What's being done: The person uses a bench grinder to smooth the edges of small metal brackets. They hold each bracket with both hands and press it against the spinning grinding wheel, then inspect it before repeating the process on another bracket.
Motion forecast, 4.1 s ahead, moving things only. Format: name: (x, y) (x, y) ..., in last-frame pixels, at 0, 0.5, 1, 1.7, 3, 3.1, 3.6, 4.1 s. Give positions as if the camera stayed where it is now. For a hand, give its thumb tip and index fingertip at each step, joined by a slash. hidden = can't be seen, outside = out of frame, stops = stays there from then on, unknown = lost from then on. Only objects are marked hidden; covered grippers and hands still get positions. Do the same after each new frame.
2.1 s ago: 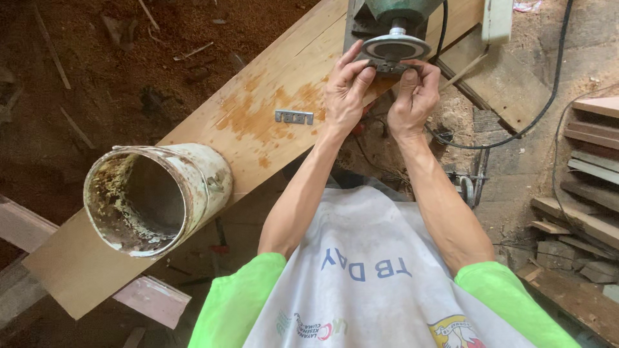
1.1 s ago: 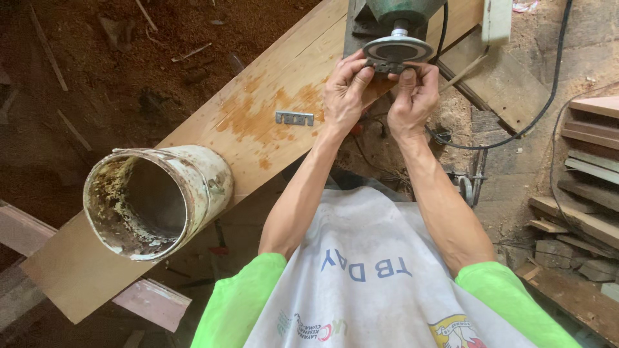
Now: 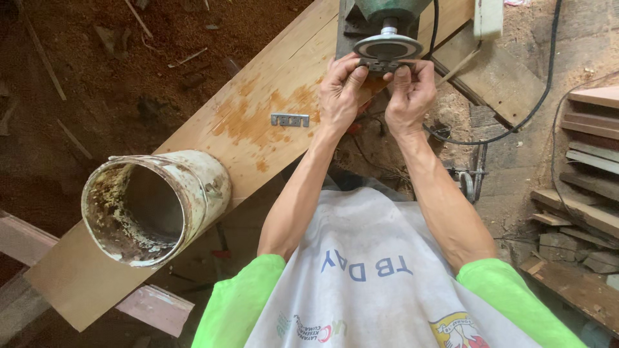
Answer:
slotted metal bracket: (381, 66) (381, 68) (386, 66) hidden (413, 77) (433, 75) (375, 92) (372, 101)
left hand: (364, 70)/(365, 63) (366, 71)/(367, 63) (367, 70)/(367, 65) (268, 185)/(269, 179) (348, 67)/(351, 67) (356, 71)/(360, 67) (353, 88)/(361, 77) (352, 94)/(357, 76)
right hand: (400, 70)/(401, 69) (401, 71)/(401, 71) (404, 68)/(402, 68) (165, 210)/(157, 204) (435, 82)/(430, 77) (452, 84)/(447, 79) (379, 113)/(389, 98) (385, 123)/(399, 112)

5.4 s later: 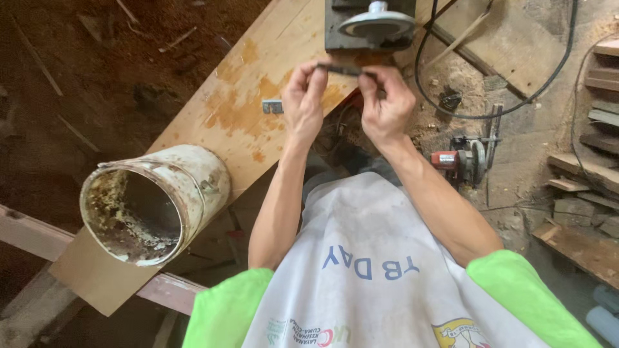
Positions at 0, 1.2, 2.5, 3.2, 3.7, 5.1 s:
slotted metal bracket: (342, 70) (345, 39) (351, 39) (335, 39) (346, 36) (338, 36)
left hand: (323, 71)/(327, 63) (323, 44)/(327, 29) (331, 44)/(333, 31) (313, 42)/(320, 29) (323, 39)/(329, 29) (316, 37)/(324, 30)
right hand: (364, 72)/(368, 66) (359, 44)/(360, 41) (365, 44)/(366, 41) (351, 42)/(355, 39) (362, 41)/(364, 41) (353, 38)/(357, 37)

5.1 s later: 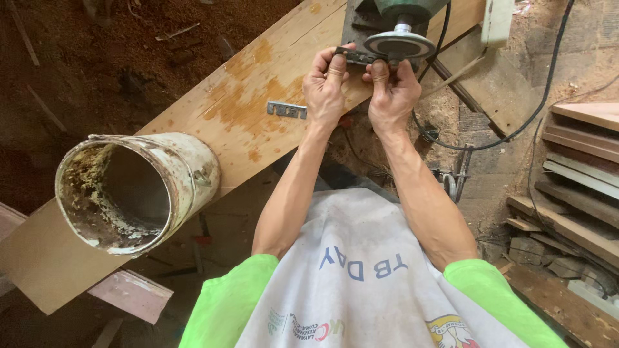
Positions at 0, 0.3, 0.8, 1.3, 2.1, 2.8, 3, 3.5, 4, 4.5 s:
slotted metal bracket: (361, 57) (370, 58) (375, 65) (353, 105) (350, 116) (352, 92) (351, 72) (354, 53) (365, 54) (354, 55)
left hand: (341, 55)/(348, 49) (350, 58)/(355, 51) (353, 72)/(356, 60) (336, 107)/(343, 92) (339, 110)/(334, 86) (334, 90)/(337, 81) (335, 74)/(337, 62) (338, 53)/(341, 40) (346, 57)/(350, 46) (336, 54)/(341, 48)
right hand: (376, 61)/(378, 61) (386, 63)/(386, 65) (390, 74)/(389, 72) (359, 126)/(366, 113) (371, 130)/(379, 124) (369, 99)/(372, 96) (369, 78)/(370, 72) (371, 57)/(371, 57) (380, 60)/(379, 63) (371, 58)/(373, 59)

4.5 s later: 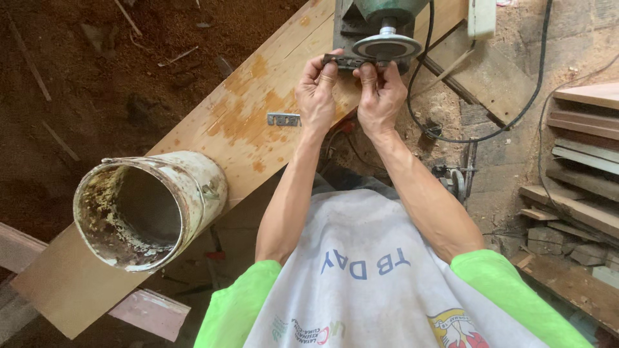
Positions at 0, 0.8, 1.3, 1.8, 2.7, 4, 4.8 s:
slotted metal bracket: (348, 62) (363, 65) (348, 63) (358, 64) (365, 103) (369, 110) (352, 112)
left hand: (331, 63)/(335, 57) (347, 65)/(348, 61) (333, 66)/(336, 60) (340, 65)/(343, 57) (350, 105)/(347, 89) (355, 112)/(356, 96) (337, 112)/(334, 96)
right hand: (365, 64)/(367, 64) (380, 66)/(379, 69) (365, 66)/(367, 69) (371, 67)/(373, 71) (378, 117)/(380, 110) (372, 129)/(380, 118) (371, 116)/(376, 113)

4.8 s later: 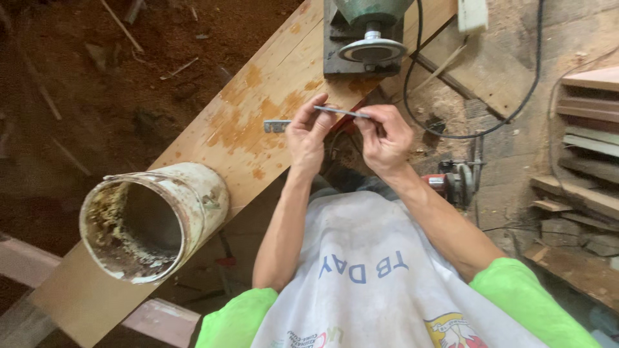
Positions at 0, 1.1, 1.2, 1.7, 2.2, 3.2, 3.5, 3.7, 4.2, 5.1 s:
slotted metal bracket: (341, 112) (335, 66) (335, 66) (333, 66) (338, 65) (342, 66) (347, 101) (349, 107) (361, 108) (344, 121)
left hand: (327, 113)/(324, 98) (319, 67)/(323, 61) (320, 68)/(324, 60) (317, 69)/(322, 64) (322, 68)/(325, 65) (327, 70)/(329, 64) (327, 100)/(326, 85) (335, 107)/(340, 93) (345, 107)/(351, 95) (329, 119)/(324, 97)
right hand: (359, 115)/(363, 112) (351, 68)/(351, 66) (352, 68)/(352, 67) (350, 67)/(351, 68) (354, 66)/(354, 66) (357, 66)/(357, 69) (358, 112)/(359, 107) (354, 126)/(361, 116) (364, 128)/(372, 119) (363, 125)/(373, 118)

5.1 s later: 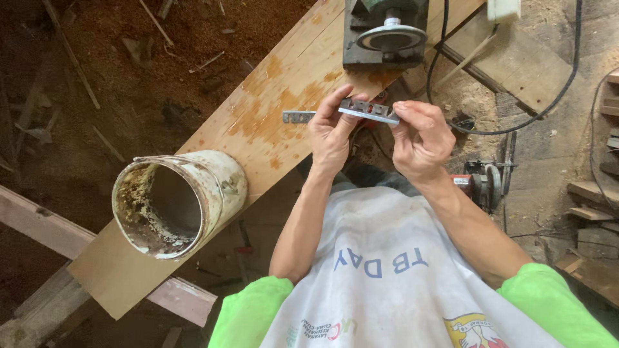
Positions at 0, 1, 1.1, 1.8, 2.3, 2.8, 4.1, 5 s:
slotted metal bracket: (368, 111) (357, 57) (355, 53) (361, 54) (353, 53) (360, 53) (379, 98) (415, 105)
left hand: (353, 110)/(348, 88) (340, 59)/(344, 51) (338, 57)/(343, 49) (344, 54)/(348, 46) (338, 57)/(343, 49) (344, 56)/(348, 47) (362, 102)/(365, 87) (398, 107)/(402, 92)
right hand: (389, 115)/(399, 108) (373, 60)/(375, 57) (372, 58)/(373, 57) (377, 55)/(378, 55) (369, 54)/(371, 57) (377, 55)/(378, 57) (392, 115)/(395, 107) (421, 128)/(429, 117)

